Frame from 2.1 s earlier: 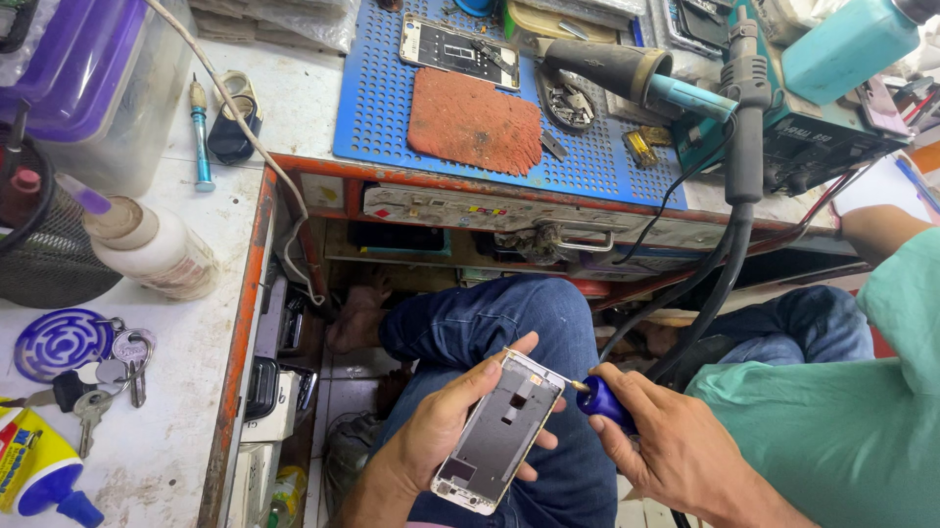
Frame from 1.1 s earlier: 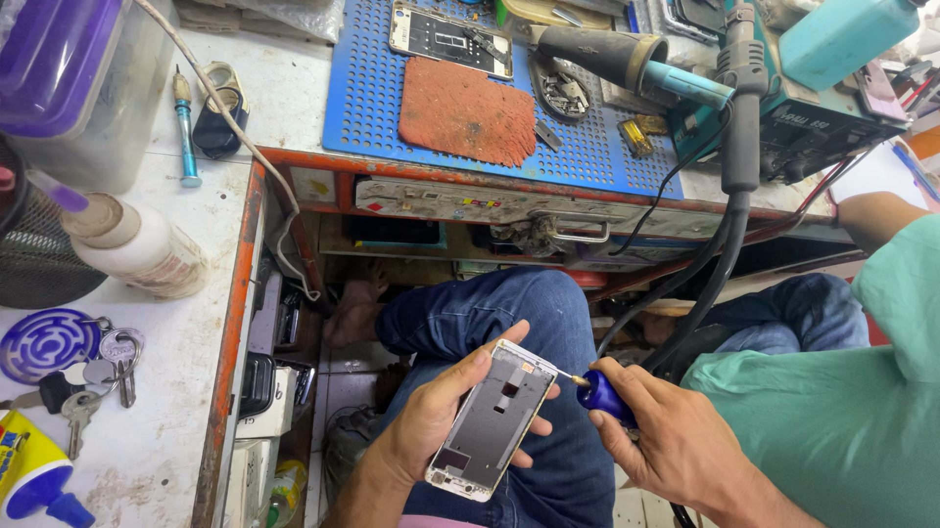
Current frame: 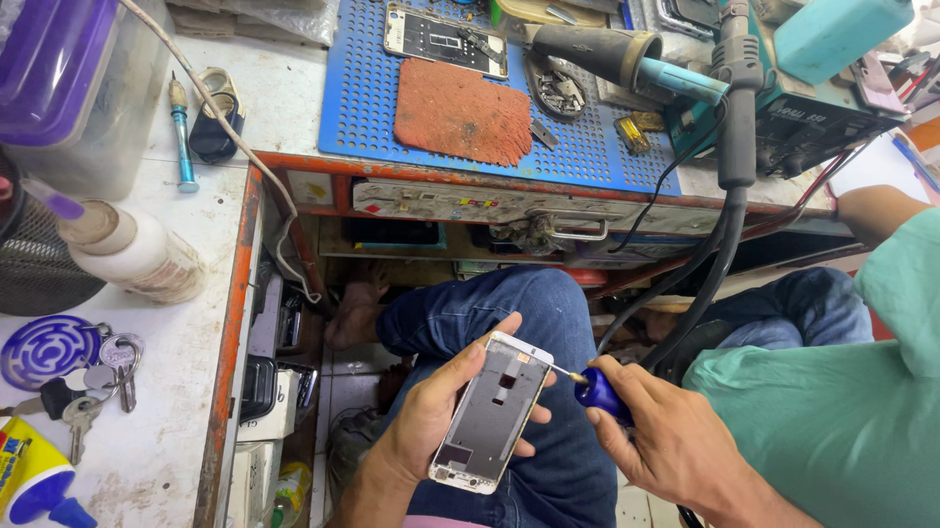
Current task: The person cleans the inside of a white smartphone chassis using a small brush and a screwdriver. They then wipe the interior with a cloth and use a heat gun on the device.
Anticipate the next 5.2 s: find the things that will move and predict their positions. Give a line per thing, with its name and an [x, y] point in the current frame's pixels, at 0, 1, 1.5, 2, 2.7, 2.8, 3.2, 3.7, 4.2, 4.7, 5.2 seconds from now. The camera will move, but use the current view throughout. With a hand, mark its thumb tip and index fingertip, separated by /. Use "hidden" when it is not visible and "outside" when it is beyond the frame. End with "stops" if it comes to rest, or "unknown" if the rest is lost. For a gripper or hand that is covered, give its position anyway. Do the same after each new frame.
blue electric screwdriver tool: [601, 393] [589, 394] [588, 395] [582, 398] [578, 399] [579, 396] [578, 400] [578, 399] [578, 401] [591, 398] [588, 402]
right hand: [594, 413]/[593, 355] [580, 413]/[585, 359] [578, 413]/[581, 359] [575, 418]/[576, 357] [568, 416]/[576, 366] [571, 416]/[579, 362] [568, 420]/[575, 369] [569, 419]/[576, 368] [567, 421]/[572, 373] [579, 414]/[588, 364] [575, 418]/[587, 369]

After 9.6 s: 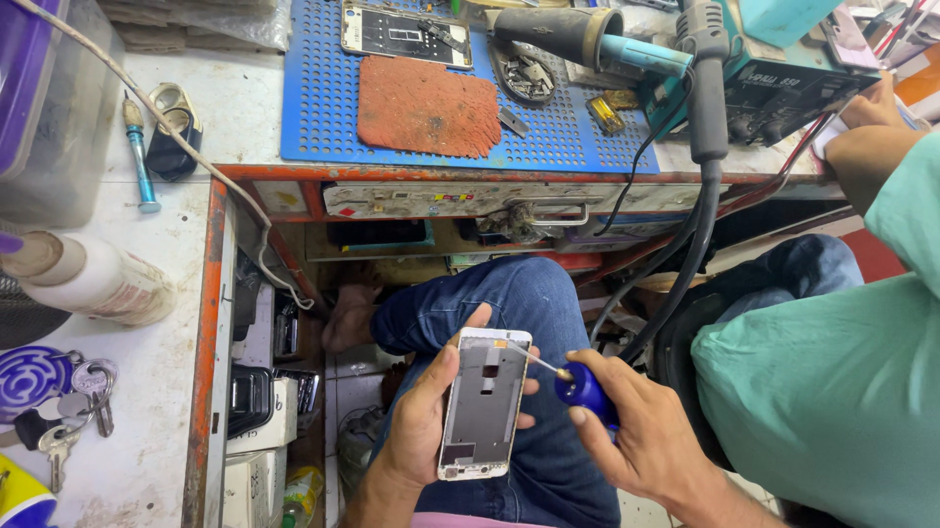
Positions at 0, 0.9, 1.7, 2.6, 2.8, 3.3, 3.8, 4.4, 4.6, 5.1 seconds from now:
white smartphone chassis: [485, 403] [451, 377] [438, 373] [443, 374] [445, 376] [445, 369] [443, 367] [441, 372] [433, 370] [436, 388]
blue electric screwdriver tool: [583, 390] [576, 425] [558, 486] [557, 474] [557, 457] [555, 466] [556, 455] [540, 456] [554, 444] [562, 434]
left hand: [445, 344]/[490, 308] [415, 327]/[466, 297] [419, 329]/[455, 300] [426, 329]/[457, 299] [432, 333]/[456, 298] [433, 336]/[436, 290] [423, 338]/[429, 288] [404, 360]/[414, 299] [395, 351]/[407, 293] [442, 349]/[457, 310]
right hand: [575, 411]/[577, 352] [571, 428]/[558, 397] [549, 507]/[539, 445] [547, 493]/[538, 432] [548, 477]/[545, 418] [544, 484]/[546, 426] [548, 470]/[547, 414] [532, 469]/[533, 417] [543, 454]/[550, 409] [551, 450]/[551, 397]

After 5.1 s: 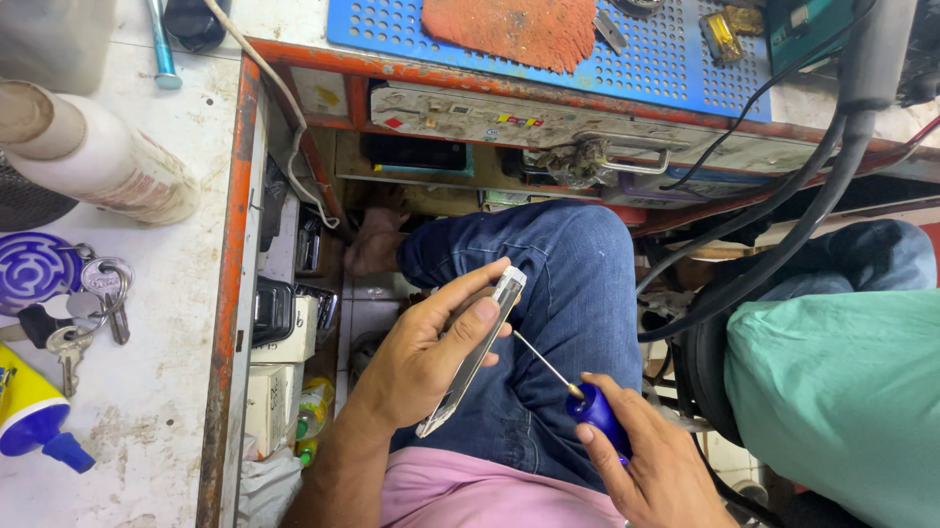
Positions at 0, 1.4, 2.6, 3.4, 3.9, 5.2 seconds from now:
white smartphone chassis: [474, 351] [478, 360] [478, 360] [499, 364] [497, 364] [498, 355]
blue electric screwdriver tool: [598, 417] [569, 445] [622, 390] [602, 383] [598, 387] [551, 465]
left hand: [490, 309]/[506, 266] [505, 324]/[510, 274] [488, 315]/[513, 278] [481, 292]/[549, 297] [478, 288]/[546, 291] [480, 286]/[550, 298]
right hand: [584, 432]/[591, 376] [558, 471]/[558, 400] [605, 403]/[620, 347] [587, 401]/[603, 336] [579, 410]/[598, 346] [528, 491]/[532, 414]

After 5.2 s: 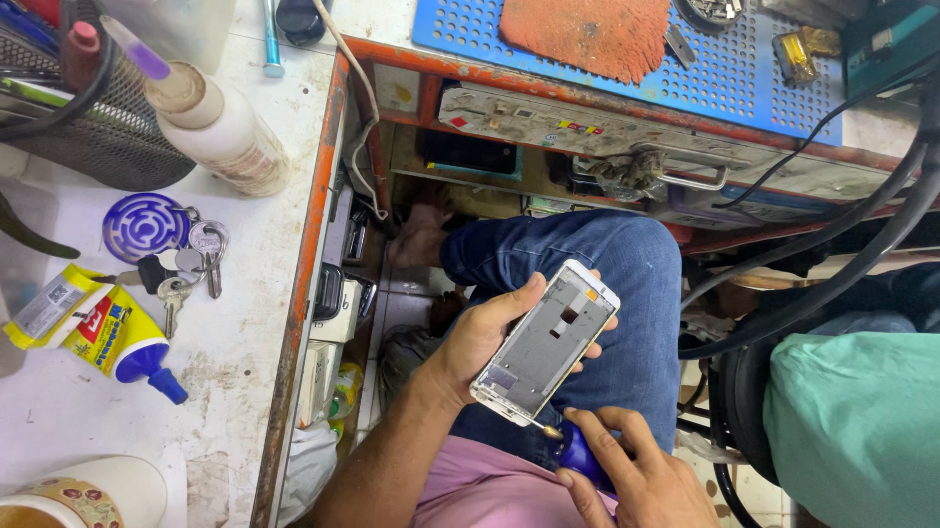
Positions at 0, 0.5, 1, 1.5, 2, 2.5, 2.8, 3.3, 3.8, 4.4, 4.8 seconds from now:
white smartphone chassis: [545, 342] [545, 341] [541, 340] [537, 334] [531, 329] [529, 325] [529, 322] [529, 324] stops
left hand: [534, 274]/[599, 292] [535, 273]/[599, 293] [529, 271]/[594, 292] [520, 264]/[587, 281] [511, 258]/[578, 263] [507, 255]/[576, 270] [508, 252]/[576, 265] [510, 256]/[578, 273] stops
right hand: [561, 477]/[569, 404] [563, 481]/[570, 411] [569, 480]/[576, 410] [577, 479]/[586, 410] [580, 483]/[588, 415] [582, 486]/[587, 417] [583, 485]/[588, 416] [581, 484]/[586, 415] [576, 483]/[583, 416] [569, 479]/[577, 414] [568, 484]/[573, 418]

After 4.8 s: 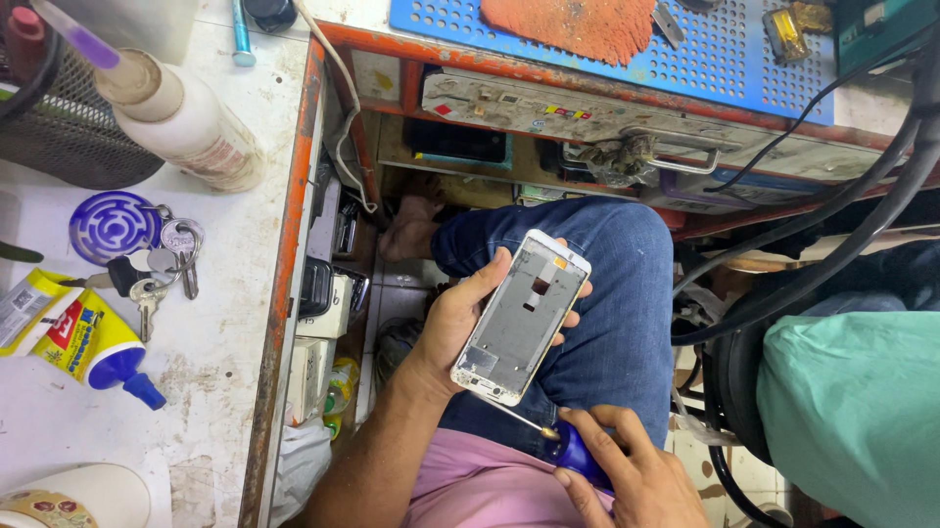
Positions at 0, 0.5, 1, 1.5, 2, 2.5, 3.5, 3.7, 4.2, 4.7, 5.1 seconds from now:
white smartphone chassis: [521, 317] [524, 253] outside [592, 22] outside stops
blue electric screwdriver tool: [576, 452] [629, 418] [599, 384] [599, 343] [597, 340] [686, 362] [736, 370] [724, 376] [834, 422] [880, 387] outside
left hand: [497, 247]/[568, 261] [449, 209]/[471, 143] [629, 72]/outside [625, 118]/[575, 79] [608, 134]/[490, 30] [639, 272]/[676, 240] [534, 232]/[522, 220] [443, 221]/[434, 214] [495, 243]/[459, 190] [434, 244]/[393, 208] [442, 263]/[410, 242]
right hand: [559, 473]/[564, 407] [651, 413]/[611, 377] [603, 384]/[587, 356] [605, 323]/[594, 299] [594, 328]/[583, 299] [677, 373]/[660, 332] [718, 390]/[738, 330] [715, 399]/[710, 344] [835, 410]/[842, 375] [879, 373]/[865, 343] outside

